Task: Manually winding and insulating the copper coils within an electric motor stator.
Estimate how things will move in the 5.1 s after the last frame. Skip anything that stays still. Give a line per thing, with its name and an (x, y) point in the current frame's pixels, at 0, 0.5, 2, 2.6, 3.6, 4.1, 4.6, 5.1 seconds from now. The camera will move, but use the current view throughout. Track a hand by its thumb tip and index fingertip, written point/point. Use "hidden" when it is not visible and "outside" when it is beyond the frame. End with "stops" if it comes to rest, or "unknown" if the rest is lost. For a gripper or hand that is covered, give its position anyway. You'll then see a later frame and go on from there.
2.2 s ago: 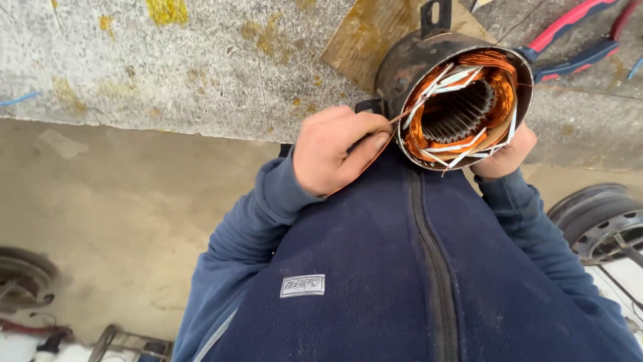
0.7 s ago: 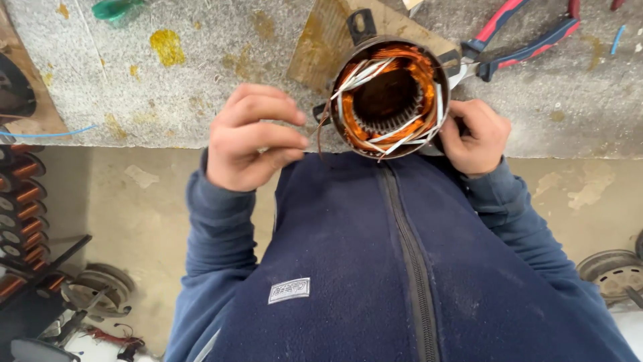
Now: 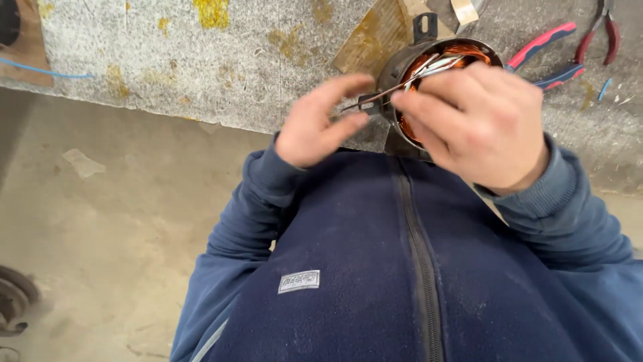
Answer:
motor stator with copper windings: (437, 75) (437, 75) (418, 85) (415, 94) (420, 95) (456, 134) stops
left hand: (362, 115)/(365, 79) (362, 144)/(375, 123) (329, 77)/(328, 45) outside (115, 19)/(116, 18) (283, 101)/(285, 90) (407, 113)/(415, 93) (396, 115)/(403, 95)
right hand: (407, 111)/(399, 95) (440, 77)/(440, 75) (381, 155)/(365, 149) (422, 153)/(414, 157) (396, 173)/(389, 176) (481, 164)/(494, 175) (463, 96)/(439, 82) (447, 98)/(425, 77)

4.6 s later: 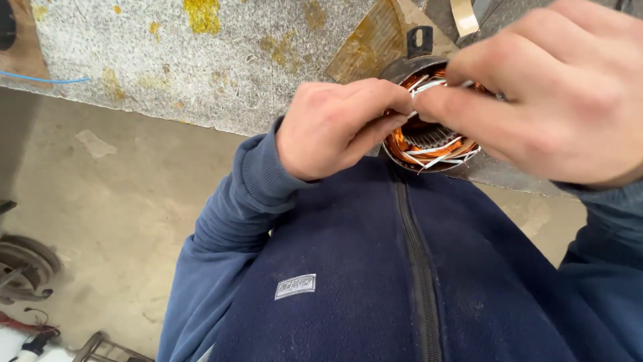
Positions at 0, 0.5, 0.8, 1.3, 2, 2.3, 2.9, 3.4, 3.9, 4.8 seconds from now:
white insulating sleeve: (427, 87) hidden hidden hidden hidden hidden hidden (413, 86) (425, 80) (419, 83)
left hand: (399, 120)/(406, 100) (390, 120)/(396, 101) (384, 116)/(392, 96) (385, 116)/(387, 101) (384, 116)/(386, 100) (391, 109)/(390, 99) (385, 112)/(385, 100) (380, 109)/(385, 96) (378, 103)/(389, 86) (379, 107)/(391, 89)
right hand: (453, 104)/(428, 90) (436, 106)/(413, 86) (426, 109)/(413, 85) (420, 105)/(415, 89) (421, 100)/(416, 89) (440, 112)/(423, 93) (434, 111)/(420, 96) (448, 82)/(452, 74) (475, 87)/(470, 78) (456, 87)/(454, 79)

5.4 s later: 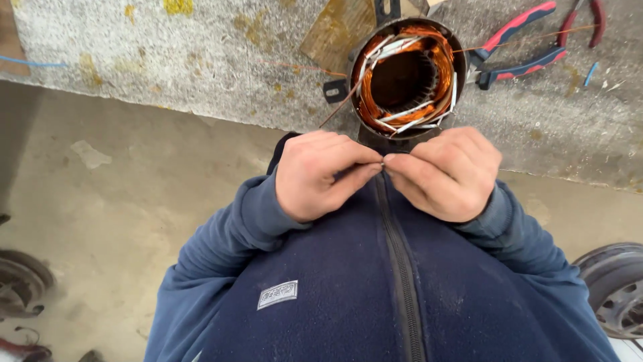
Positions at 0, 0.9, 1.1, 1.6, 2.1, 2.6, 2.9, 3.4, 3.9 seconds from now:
pink and navy side cutters: (504, 56) (504, 56) (548, 72) (538, 191) (346, 166) (315, 170) (312, 169) (323, 168) (345, 170)
white insulating sleeve: (383, 163) (348, 141) (348, 141) (313, 122) (321, 147) (328, 144) (333, 144) (329, 143) (355, 136)
left hand: (374, 170)/(374, 159) (319, 149)/(326, 150) (317, 145)/(326, 145) (303, 125)/(316, 132) (308, 148)/(319, 154) (312, 147)/(321, 154) (315, 146)/(323, 152) (313, 142)/(322, 147) (337, 144)/(343, 155)
right hand: (392, 163)/(395, 157) (510, 98)/(547, 38) (546, 85)/(576, 48) (592, 192)/(586, 160) (380, 188)/(369, 150) (373, 188)/(349, 140) (370, 188)/(349, 141) (375, 188)/(358, 154) (365, 178)/(364, 159)

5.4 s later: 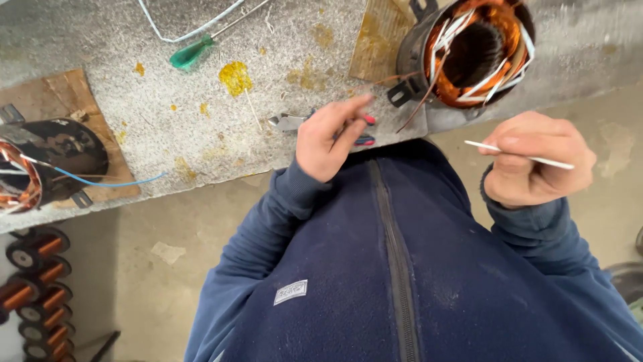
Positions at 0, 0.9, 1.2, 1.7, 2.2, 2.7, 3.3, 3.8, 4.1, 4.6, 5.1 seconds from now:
white insulating sleeve: (519, 155) (441, 153) (444, 150) (449, 149) (400, 139) (336, 114) (338, 114) (343, 119) (336, 120) (337, 125) (347, 126)
left hand: (358, 124)/(363, 103) (180, 139)/(185, 133) (340, 131)/(321, 133) (162, 150)/(184, 146) (316, 139)/(315, 123) (308, 130)/(301, 110) (307, 129)/(304, 105) (301, 129)/(297, 106) stops
right hand: (513, 151)/(516, 138) (422, 149)/(431, 140) (428, 144)/(437, 136) (431, 144)/(441, 137) (379, 127)/(386, 123) (314, 119)/(328, 96) (315, 119)/(330, 97) (320, 122)/(330, 97) (313, 126)/(328, 100) (308, 124)/(323, 101) (312, 121)/(320, 108)

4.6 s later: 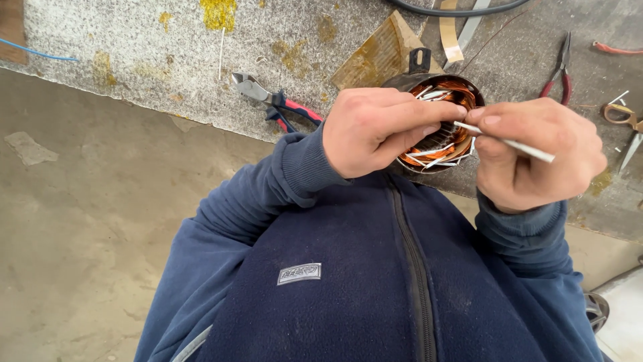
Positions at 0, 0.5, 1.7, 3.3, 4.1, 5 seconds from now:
white insulating sleeve: (504, 141) (498, 145) (479, 146) (488, 116) (579, 146) (529, 131)
left hand: (428, 129)/(458, 105) (423, 129)/(442, 108) (414, 132)/(438, 119) (421, 132)/(431, 115) (421, 137)/(430, 123) (425, 137)/(443, 122)
right hand: (473, 126)/(494, 113) (455, 124)/(475, 117) (458, 139)/(468, 132) (473, 115)/(472, 111) (614, 163)/(585, 144) (494, 127)/(500, 105)

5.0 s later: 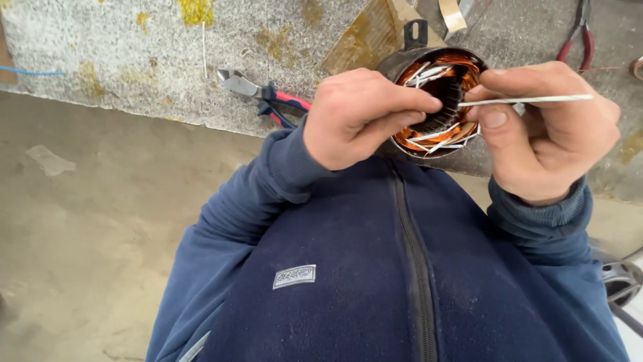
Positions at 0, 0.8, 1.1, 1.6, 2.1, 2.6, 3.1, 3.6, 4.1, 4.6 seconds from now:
white insulating sleeve: (525, 100) (517, 102) (519, 102) (519, 101) (515, 99) (488, 116) (467, 120) (448, 115) (440, 120) (416, 113)
left hand: (414, 116)/(430, 98) (418, 115)/(437, 92) (418, 115)/(435, 91) (418, 115)/(433, 91) (417, 115)/(430, 90) (416, 117)/(430, 92) (403, 118)/(413, 99) (398, 119)/(410, 101) (385, 115)/(395, 100) (388, 116)/(385, 100)
right hand: (487, 98)/(493, 74) (476, 104)/(493, 75) (476, 105)/(494, 79) (479, 105)/(498, 77) (478, 106)/(498, 76) (446, 106)/(461, 92) (436, 111)/(444, 99) (418, 108)/(421, 99) (415, 115)/(415, 104) (405, 110)/(402, 101)

